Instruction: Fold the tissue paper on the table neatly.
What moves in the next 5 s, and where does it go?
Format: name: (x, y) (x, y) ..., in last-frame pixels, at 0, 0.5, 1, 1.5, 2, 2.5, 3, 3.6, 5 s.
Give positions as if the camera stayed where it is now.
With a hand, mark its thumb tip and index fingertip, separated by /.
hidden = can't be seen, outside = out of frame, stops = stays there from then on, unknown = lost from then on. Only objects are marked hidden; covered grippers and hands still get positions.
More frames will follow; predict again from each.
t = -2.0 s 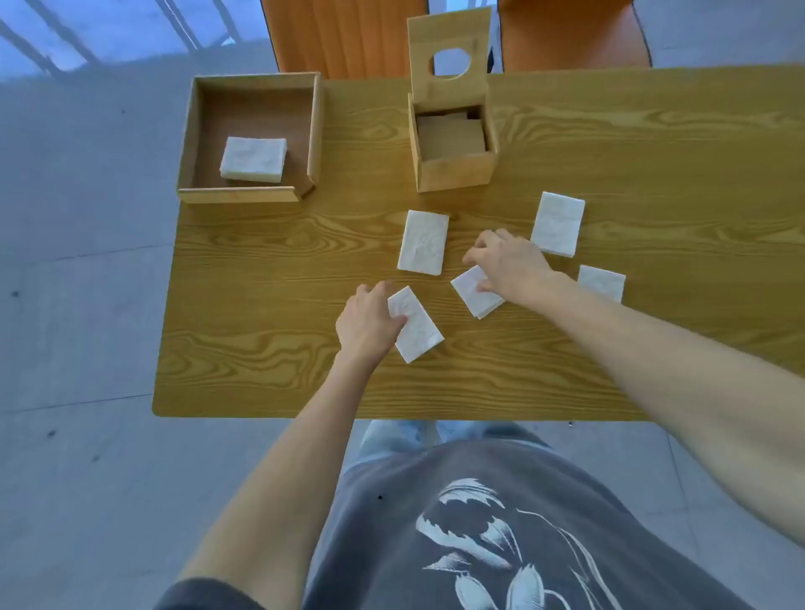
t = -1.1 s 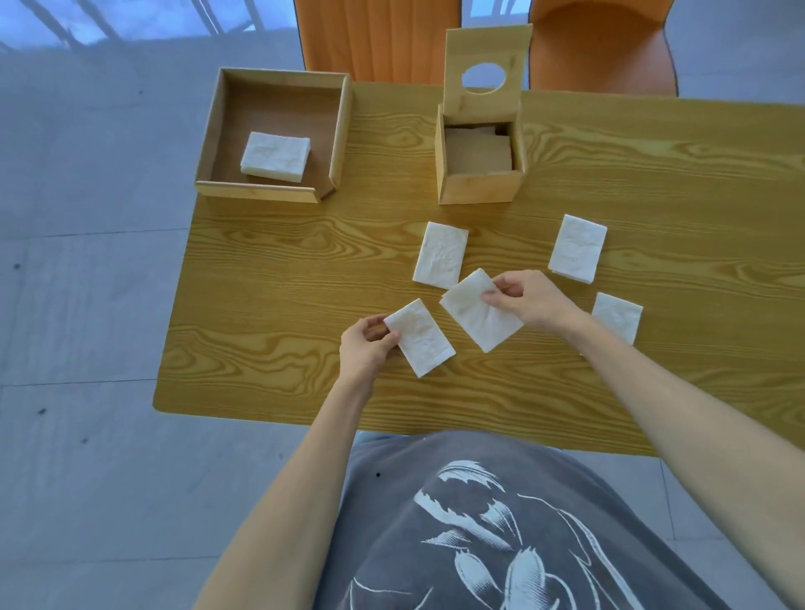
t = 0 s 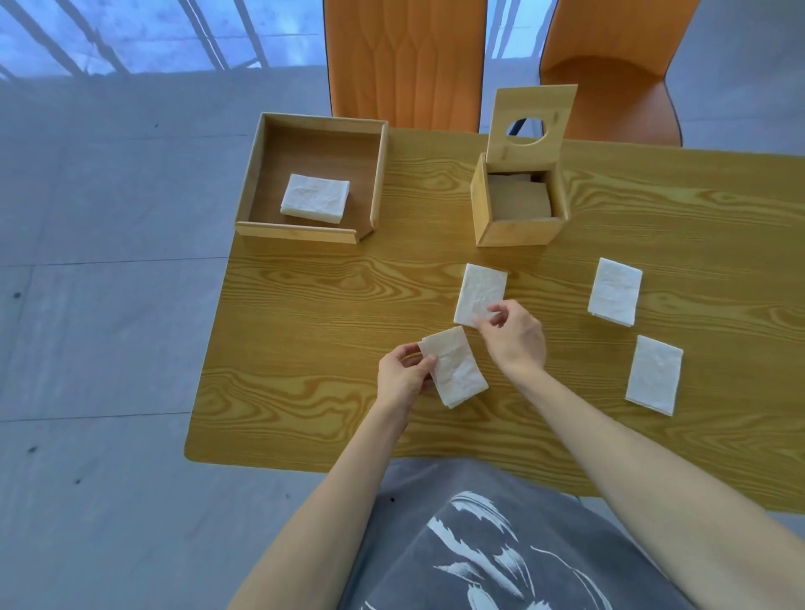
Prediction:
folded white tissue: (454, 366) (441, 353) (444, 352) (432, 354) hidden hidden hidden hidden hidden
folded white tissue: (481, 294) (480, 296) (497, 309) (466, 355) (468, 364) (540, 366) (563, 367) (551, 363) hidden
folded white tissue: (654, 375) (654, 375) (654, 375) (654, 375) (654, 375) (654, 375) (650, 375) (647, 361) (534, 343)
left hand: (435, 358)/(428, 348) (423, 346)/(417, 336) (422, 341)/(419, 334) (428, 342)/(427, 335) (461, 357)/(455, 346) (529, 357)/(524, 346) (556, 357)/(544, 343) (541, 353)/(529, 339) (529, 338)/(514, 323)
right hand: (474, 313)/(490, 308) (476, 296)/(507, 296) (507, 313)/(507, 318) (471, 359)/(477, 349) (474, 364)/(482, 356) (615, 361)/(615, 361) (664, 368)/(690, 377) (660, 359)/(663, 356) (631, 293)/(645, 299)

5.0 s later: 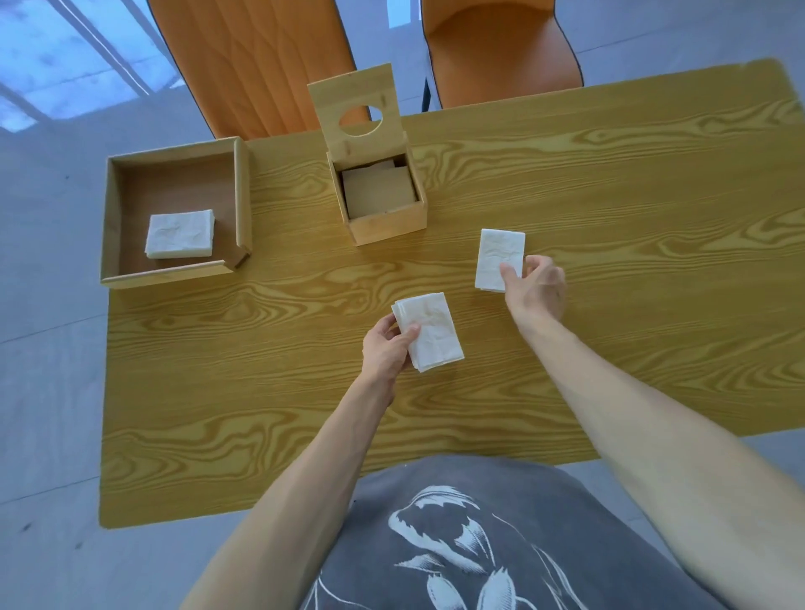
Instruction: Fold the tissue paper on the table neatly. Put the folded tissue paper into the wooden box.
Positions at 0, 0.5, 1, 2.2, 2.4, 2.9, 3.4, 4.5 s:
folded white tissue: (501, 259) (498, 264) (449, 314) (391, 339) (388, 339) (380, 287) (370, 175) (377, 188)
left hand: (417, 329)/(406, 315) (417, 328)/(404, 316) (411, 330)/(401, 319) (375, 362)/(374, 326) (368, 356)/(372, 334) (358, 291)/(348, 276) (340, 164)/(333, 159) (339, 189)/(337, 180)
right hand: (509, 260)/(530, 261) (500, 273)/(520, 268) (462, 321)/(468, 314) (411, 352)/(405, 326) (410, 344)/(403, 326) (397, 286)/(397, 266) (385, 163)/(394, 145) (409, 180)/(412, 161)

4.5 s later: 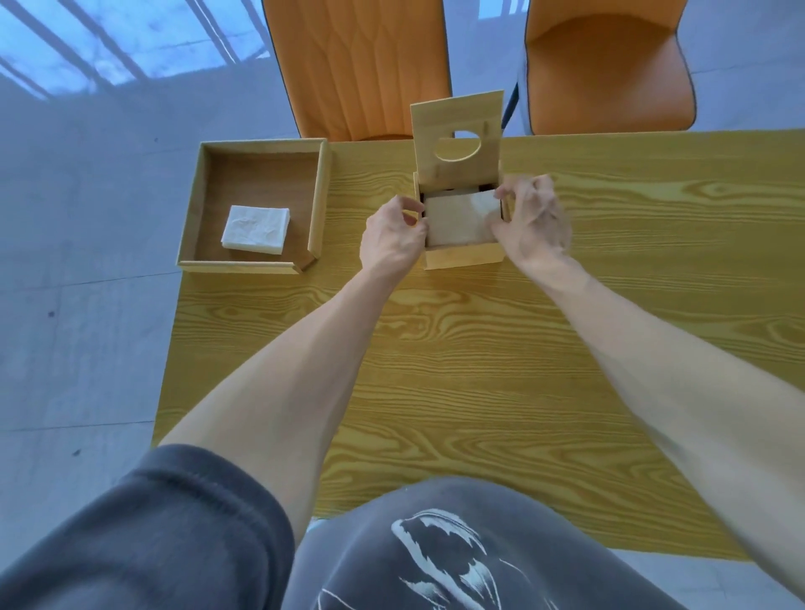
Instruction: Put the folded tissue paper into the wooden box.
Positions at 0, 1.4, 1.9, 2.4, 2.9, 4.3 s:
folded white tissue: (460, 219) (443, 216) (443, 216) (443, 216) (443, 216) hidden
stack of white tissues: (255, 229) (246, 228) (248, 229) (239, 234) (240, 235) (461, 214)
left hand: (423, 216)/(421, 205) (222, 217)/(211, 205) (237, 230)/(235, 225) (228, 254)/(233, 230) (226, 243)/(232, 232) (427, 197)/(423, 197)
right hand: (497, 215)/(503, 195) (260, 222)/(283, 220) (264, 231)/(281, 215) (264, 239)/(261, 224) (273, 233)/(268, 222) (488, 191)/(497, 182)

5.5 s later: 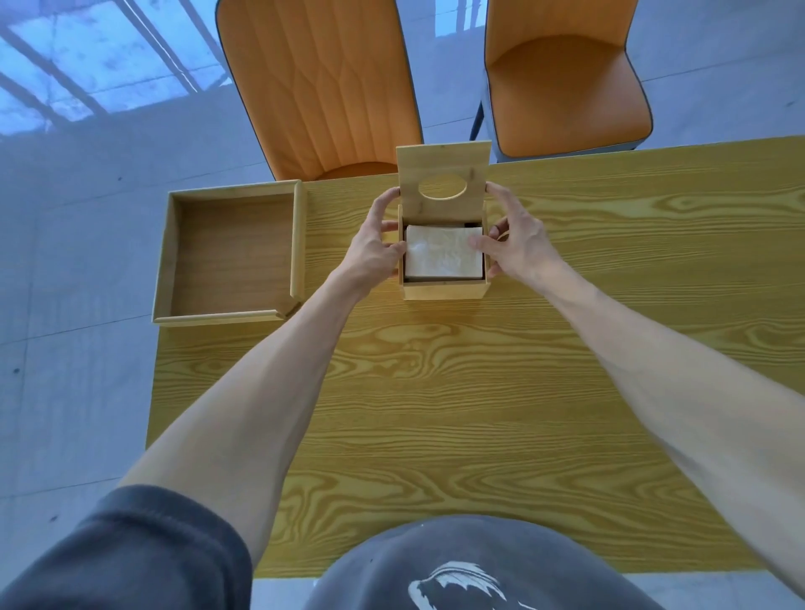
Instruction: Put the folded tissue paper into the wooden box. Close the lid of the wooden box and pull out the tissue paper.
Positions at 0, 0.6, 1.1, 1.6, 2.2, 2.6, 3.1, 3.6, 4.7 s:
wooden box lid with oval hole: (443, 184) (444, 224) (444, 240) (443, 249) (430, 249) stops
left hand: (405, 247)/(402, 187) (390, 214)/(401, 219) (409, 247)/(396, 239) (412, 271)/(396, 258) (413, 273)/(395, 257) (426, 262)/(396, 245) stops
right hand: (471, 239)/(486, 182) (494, 192)/(482, 208) (479, 239)/(494, 228) (476, 254)/(496, 237) (476, 248)/(493, 227) (423, 240)/(429, 230) (437, 227)/(443, 234) (445, 242)/(448, 239) (452, 229)/(454, 229)

